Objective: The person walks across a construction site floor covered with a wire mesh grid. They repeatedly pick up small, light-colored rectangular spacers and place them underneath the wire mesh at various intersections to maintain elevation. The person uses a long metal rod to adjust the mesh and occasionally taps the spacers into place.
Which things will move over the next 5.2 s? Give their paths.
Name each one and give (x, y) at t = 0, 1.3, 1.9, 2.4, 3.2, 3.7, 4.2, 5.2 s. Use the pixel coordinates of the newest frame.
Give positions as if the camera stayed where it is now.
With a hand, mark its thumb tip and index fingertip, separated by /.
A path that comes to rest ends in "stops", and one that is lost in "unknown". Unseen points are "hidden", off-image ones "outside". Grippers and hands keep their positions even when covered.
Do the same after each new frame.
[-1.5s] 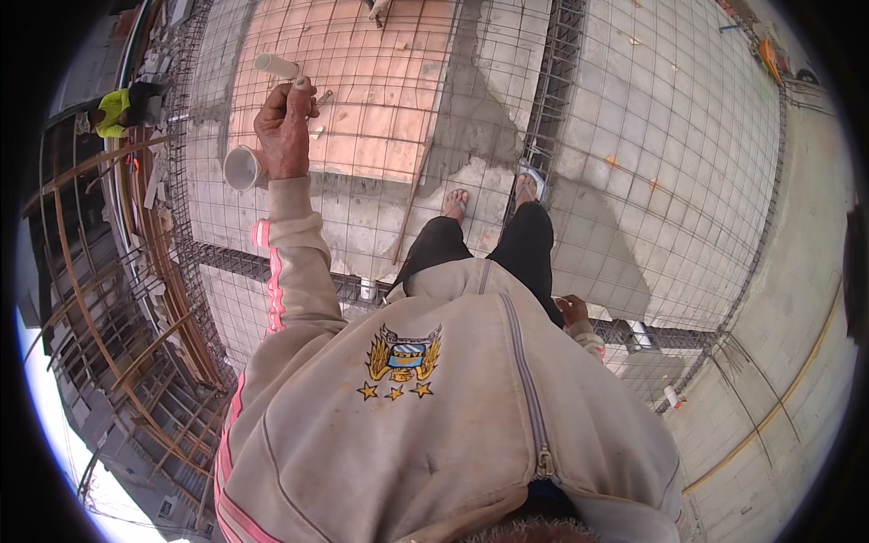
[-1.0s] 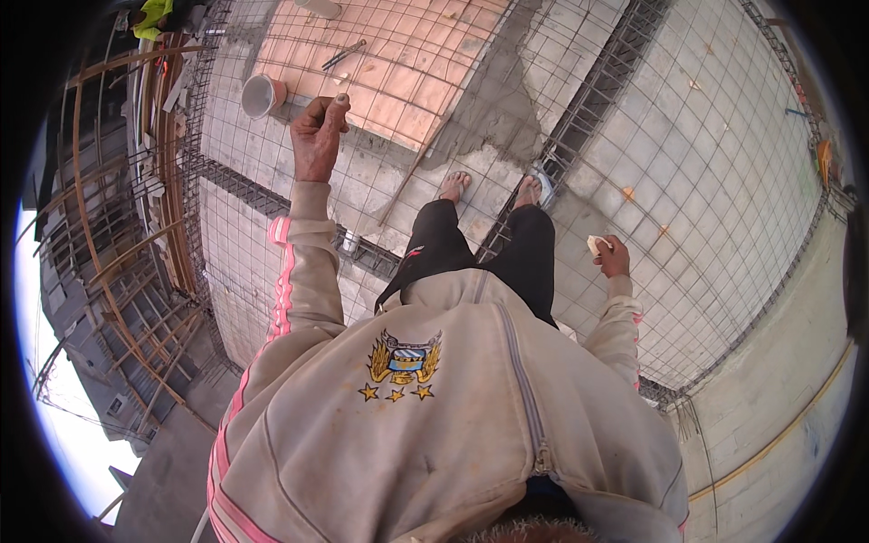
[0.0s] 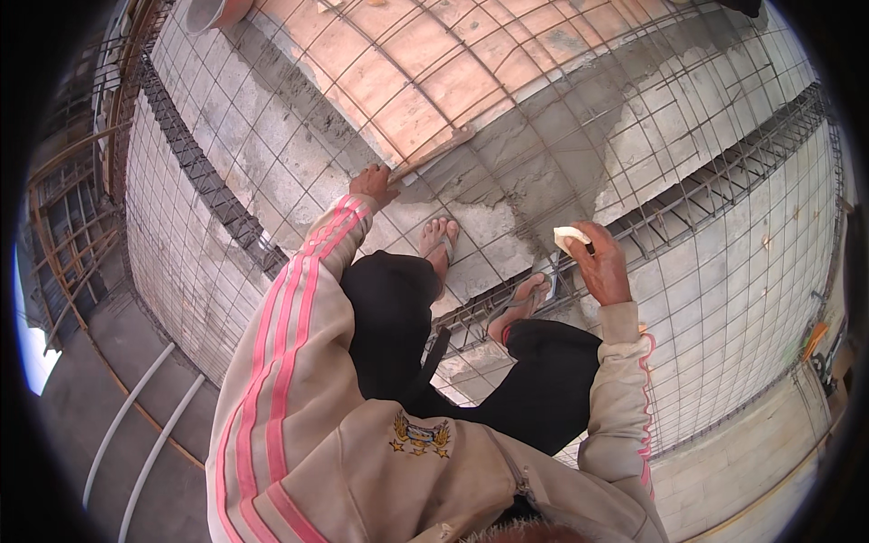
long rusty metal rod with hooked end: (401, 171) (331, 123) stops
small cream spacer block: (569, 239) (502, 119) (474, 125) (477, 125) (468, 129) (464, 129) stops
left hand: (396, 193)/(388, 172) (387, 166)/(372, 161) (388, 172)/(379, 173) (387, 171)/(379, 174) (385, 175)/(376, 177) (388, 175)/(378, 178) (418, 83)/(423, 94) (426, 80)/(426, 93)
right hand: (572, 240)/(577, 225) (507, 112)/(508, 109) (479, 122)/(482, 118) (485, 125)/(489, 121) (474, 127)/(488, 122) (469, 132)/(483, 129) (468, 133)/(480, 140) (461, 132)/(468, 136)

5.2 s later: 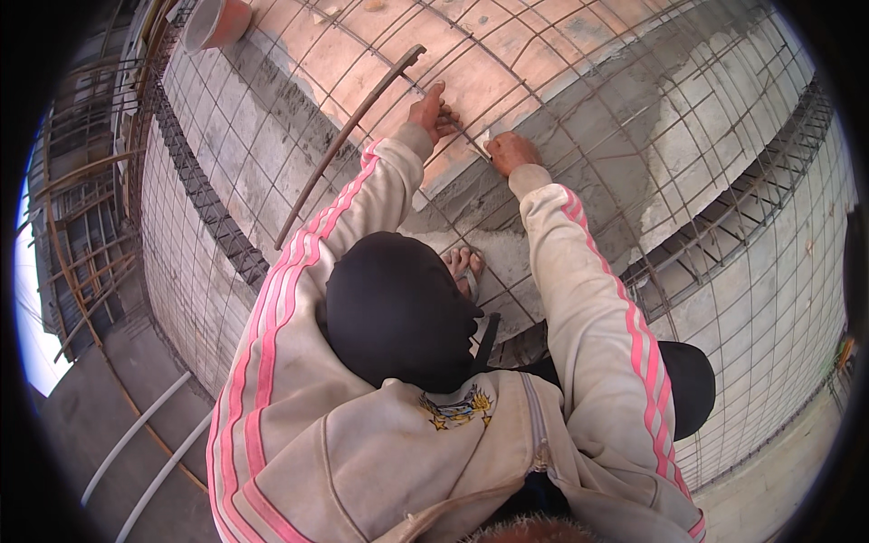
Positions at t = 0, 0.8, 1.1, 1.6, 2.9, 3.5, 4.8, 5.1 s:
long rusty metal rod with hooked end: (338, 138) (338, 138) (338, 138) (338, 138) (367, 106) (281, 282) hidden hidden
left hand: (443, 83)/(445, 101) (463, 125)/(451, 133) (470, 144)/(454, 150) (470, 144)/(455, 144) (387, 109)/(371, 105) (275, 314)/(265, 301) unknown
right hand: (489, 144)/(497, 150) (493, 169)/(504, 170) (494, 179)/(496, 180) (496, 171)/(498, 174) (531, 164)/(534, 167) (681, 446)/(676, 443) outside unknown

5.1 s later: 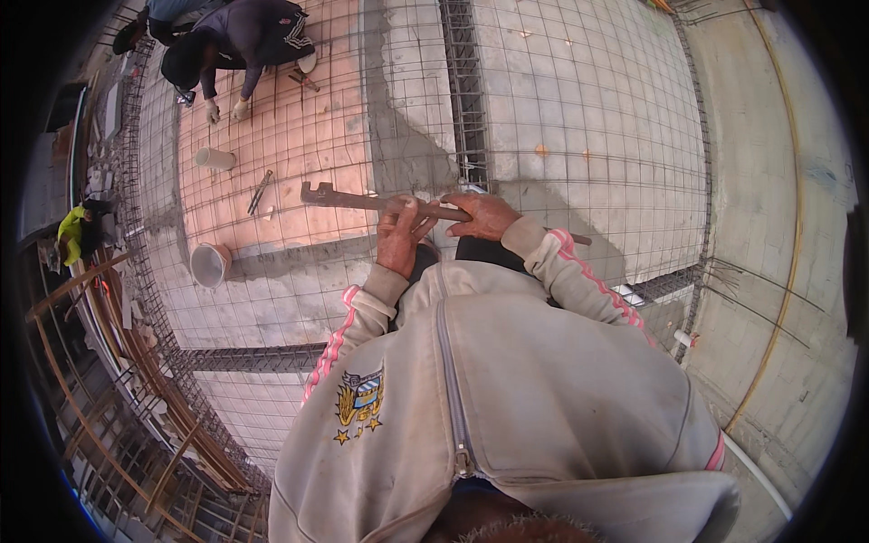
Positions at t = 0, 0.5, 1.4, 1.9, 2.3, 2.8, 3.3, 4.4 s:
long rusty metal rod with hooked end: (441, 213) (536, 213) (566, 138) (580, 93) (574, 76) (555, 44) (530, 41) outside
left hand: (409, 203)/(413, 198) (323, 292)/(324, 294) (385, 195)/(381, 201) (420, 120)/(411, 128) (429, 141)/(421, 152) (431, 107)/(425, 117) (414, 125)/(412, 136) (453, 52)/(451, 62)
right hand: (453, 232)/(450, 205) (539, 231)/(545, 228) (564, 151)/(567, 152) (583, 103)/(585, 103) (578, 89)/(579, 88) (563, 56)/(565, 54) (561, 57)/(561, 57) outside

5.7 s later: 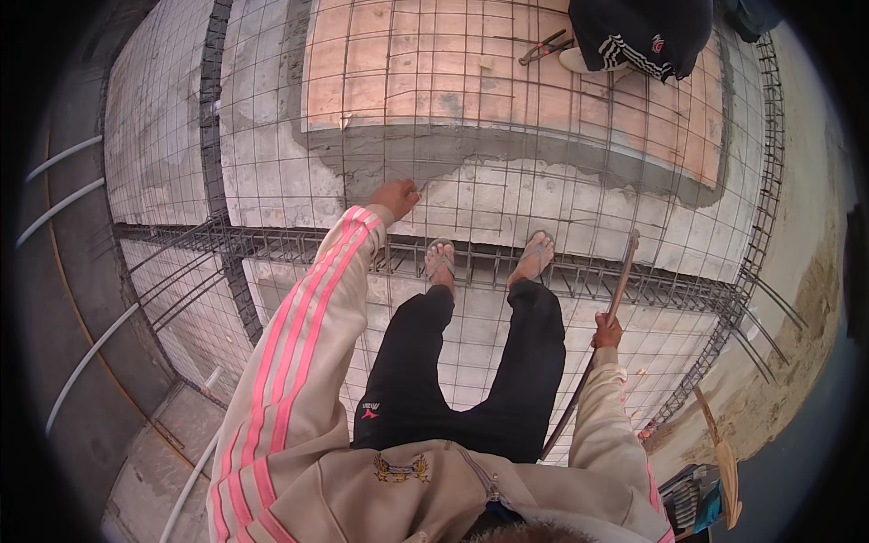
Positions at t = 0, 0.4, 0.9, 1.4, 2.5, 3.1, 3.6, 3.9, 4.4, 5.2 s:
long rusty metal rod with hooked end: (608, 323) (612, 285) (614, 268) (611, 263) (625, 230) stops
small cream spacer block: (486, 62) (486, 62) (486, 62) (486, 63) (553, 148) (552, 145) (543, 135) (543, 133) (545, 131) (548, 128)
left hand: (418, 195)/(412, 188) (475, 107)/(467, 95) (482, 65)/(475, 50) (483, 65)/(479, 51) (535, 166)/(522, 149) (535, 152)/(521, 153) stops
right hand: (598, 315)/(598, 318) (600, 284)/(601, 289) (606, 266)/(610, 273) (606, 264)/(609, 271) (551, 148)/(552, 145) (553, 152)/(560, 145) (542, 140)/(547, 135) stops

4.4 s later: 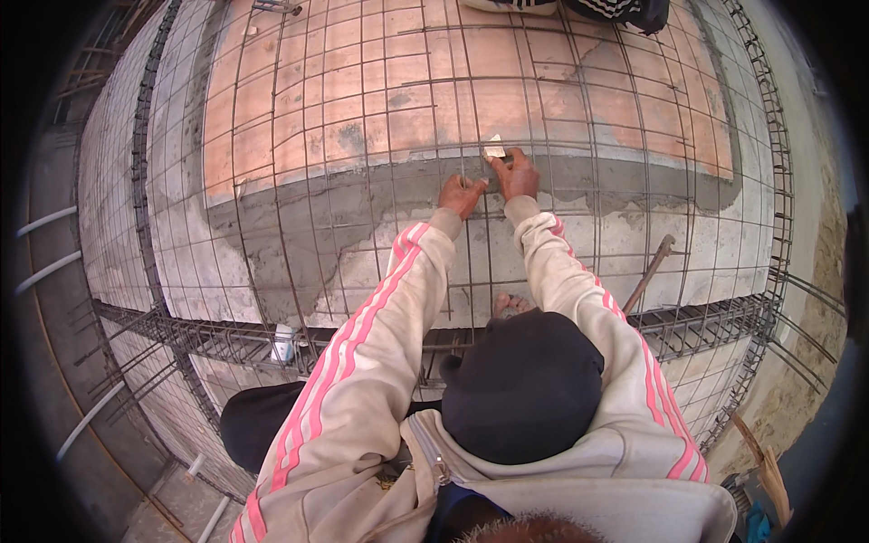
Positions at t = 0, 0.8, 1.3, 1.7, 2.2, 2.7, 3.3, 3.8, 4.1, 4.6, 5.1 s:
long rusty metal rod with hooked end: (644, 281) (644, 281) (644, 281) (644, 281) (644, 281) (644, 281) (644, 281) (627, 293) (630, 304) (636, 318) (642, 460)
small cream spacer block: (494, 148) (498, 143) (508, 145) stops
left hand: (484, 182)/(471, 189) (483, 183)/(471, 193) (486, 182)/(472, 193) (493, 189)/(472, 192) (493, 191)/(472, 190) (494, 196)/(469, 187) (484, 205)/(475, 177) (511, 173)/(495, 138) (511, 174)/(498, 141) (482, 159)/(472, 130) (220, 343)/(227, 338)
right hand: (492, 159)/(506, 155) (492, 156)/(507, 156) (502, 155)/(518, 151) (502, 156)/(520, 157) (503, 154)/(523, 157) (509, 154)/(528, 157) (509, 155)/(530, 160) (623, 278)/(640, 274) (629, 301)/(645, 300) (646, 301)/(649, 305) (633, 433)/(642, 428)

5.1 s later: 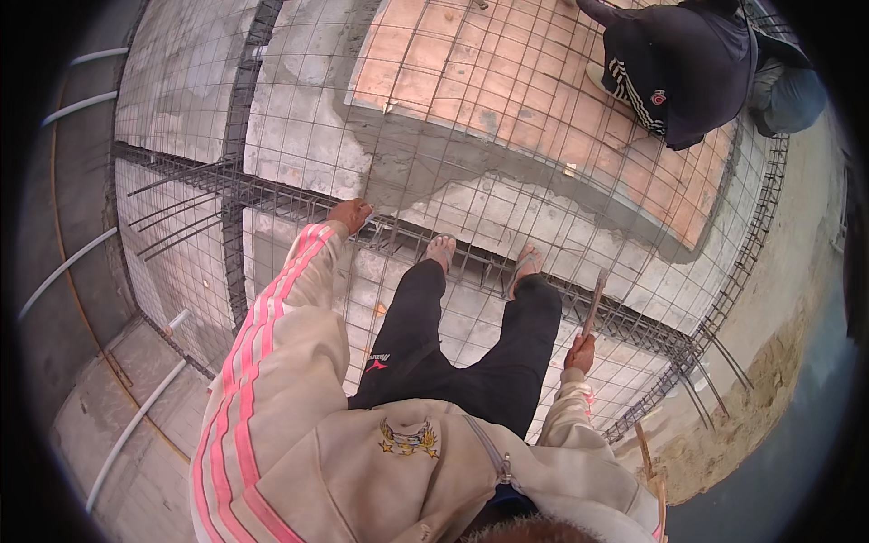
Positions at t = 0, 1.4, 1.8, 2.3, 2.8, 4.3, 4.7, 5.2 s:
long rusty metal rod with hooked end: (587, 333) (539, 425) (524, 434) (514, 438) (527, 444) (509, 444) (484, 439) (483, 444)
left hand: (373, 207)/(367, 205) (359, 271)/(358, 261) (354, 244)/(357, 233) (368, 243)/(367, 228) (435, 260)/(432, 240) (355, 242)/(359, 230) (370, 225)/(370, 212) (461, 244)/(460, 223)
right hand: (581, 334)/(584, 337) (547, 397)/(548, 396) (519, 411)/(525, 411) (500, 409)/(498, 411) (512, 416)/(507, 418) (499, 418)/(496, 419) (466, 415)/(463, 415) (463, 419)/(459, 419)

